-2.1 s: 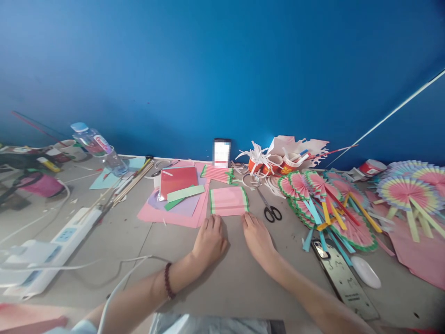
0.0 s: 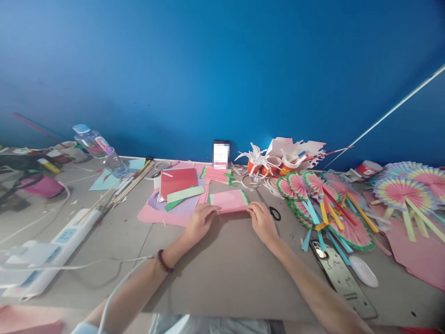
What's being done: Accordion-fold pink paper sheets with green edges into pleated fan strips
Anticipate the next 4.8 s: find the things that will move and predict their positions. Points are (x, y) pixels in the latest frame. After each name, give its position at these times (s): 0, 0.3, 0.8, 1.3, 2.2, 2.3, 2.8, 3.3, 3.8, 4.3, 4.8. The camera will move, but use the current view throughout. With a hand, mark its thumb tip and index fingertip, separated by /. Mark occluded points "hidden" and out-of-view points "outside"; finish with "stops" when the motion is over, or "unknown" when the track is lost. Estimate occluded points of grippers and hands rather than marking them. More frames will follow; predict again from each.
pink paper sheet with green edges: (229, 201) (228, 205) (229, 208) (229, 208) (226, 205) (226, 205) (226, 205) (230, 208) (232, 209) (234, 219) (234, 241)
left hand: (215, 212)/(220, 211) (213, 208)/(215, 206) (213, 206)/(214, 204) (219, 214)/(220, 214) (222, 218)/(225, 217) (223, 218)/(225, 218) (223, 217)/(223, 221) (226, 223)/(228, 223) (228, 222)/(226, 228) (220, 214)/(225, 213) (219, 222)/(230, 219)
right hand: (250, 209)/(246, 212) (250, 208)/(248, 207) (248, 209)/(249, 207) (249, 210)/(247, 207) (244, 217)/(239, 220) (243, 218)/(238, 220) (243, 220)/(237, 222) (238, 222)/(236, 227) (236, 227)/(232, 229) (242, 221)/(238, 212) (243, 215)/(242, 210)

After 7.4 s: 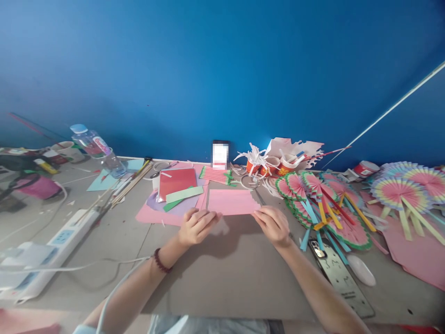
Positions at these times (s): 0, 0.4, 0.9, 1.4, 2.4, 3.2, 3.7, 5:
pink paper sheet with green edges: (233, 202) (230, 204) (231, 202) (231, 201) (227, 195) stops
left hand: (213, 217)/(220, 217) (217, 221)/(220, 223) (212, 216)/(222, 217) (217, 211)/(221, 214) (213, 205)/(217, 208) (213, 205)/(216, 209) (211, 204)/(217, 207) (212, 209)/(221, 209)
right hand: (256, 215)/(253, 215) (243, 218)/(245, 224) (249, 216)/(245, 219) (248, 213)/(245, 214) (241, 206)/(241, 207) stops

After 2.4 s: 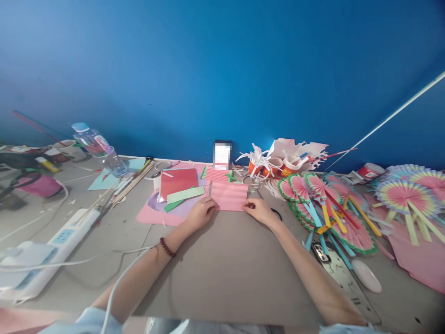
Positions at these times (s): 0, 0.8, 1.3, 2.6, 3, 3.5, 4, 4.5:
left hand: (215, 207)/(219, 210) (215, 207)/(218, 211) (213, 205)/(219, 209) (213, 211)/(223, 210) (216, 209)/(221, 210) (219, 210)/(220, 212) (219, 222)/(222, 216) (223, 230)/(228, 216)
right hand: (243, 208)/(243, 209) (244, 209)/(244, 211) (244, 209)/(244, 211) (245, 209)/(243, 210) (244, 210)/(242, 212) (247, 214)/(243, 216) (247, 223)/(240, 213) (244, 223)/(238, 213)

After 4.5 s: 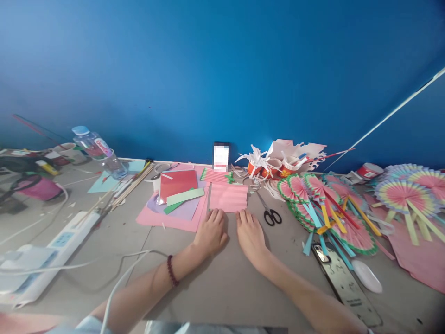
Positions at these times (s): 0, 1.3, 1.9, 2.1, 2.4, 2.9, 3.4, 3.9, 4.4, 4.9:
left hand: (223, 231)/(227, 217) (218, 211)/(221, 212) (218, 210)/(219, 211) (218, 208)/(219, 210) (218, 209)/(219, 210) (217, 208)/(218, 211) (217, 210)/(222, 210) (216, 209)/(222, 206) (231, 229)/(235, 222) (221, 216)/(224, 213)
right hand: (243, 224)/(237, 214) (240, 216)/(239, 217) (238, 210)/(238, 211) (239, 210)/(237, 211) (241, 208)/(238, 210) (239, 210)/(237, 211) (237, 212)/(235, 213) (239, 211)/(235, 212) (241, 208)/(242, 206) (232, 212)/(233, 216)

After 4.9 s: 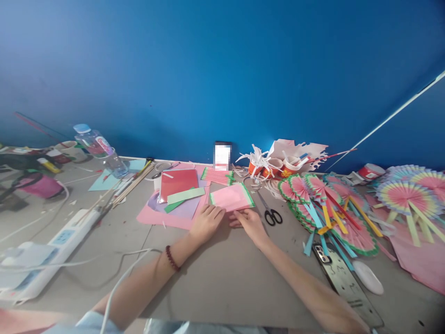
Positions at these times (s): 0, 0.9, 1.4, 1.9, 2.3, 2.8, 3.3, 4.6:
left hand: (221, 215)/(225, 212) (217, 212)/(219, 212) (213, 210)/(220, 210) (219, 208)/(220, 210) stops
right hand: (233, 211)/(234, 216) (244, 212)/(241, 215) (245, 209)/(239, 210) (245, 208)/(241, 210) stops

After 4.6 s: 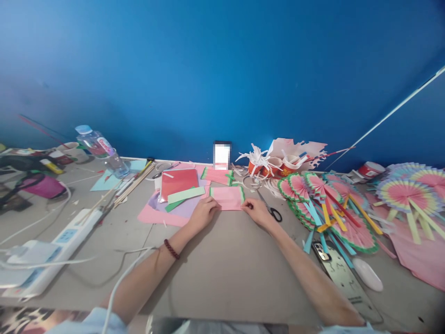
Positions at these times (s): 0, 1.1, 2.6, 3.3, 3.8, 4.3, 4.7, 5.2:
left hand: (218, 206)/(221, 210) (214, 206)/(217, 211) (214, 205)/(217, 206) (216, 209)/(218, 210) (216, 213)/(218, 215) (224, 224)/(224, 208) stops
right hand: (243, 207)/(242, 210) (243, 207)/(243, 208) (243, 206)/(242, 206) (240, 211)/(239, 211) (243, 215)/(238, 212) (236, 223)/(234, 208) stops

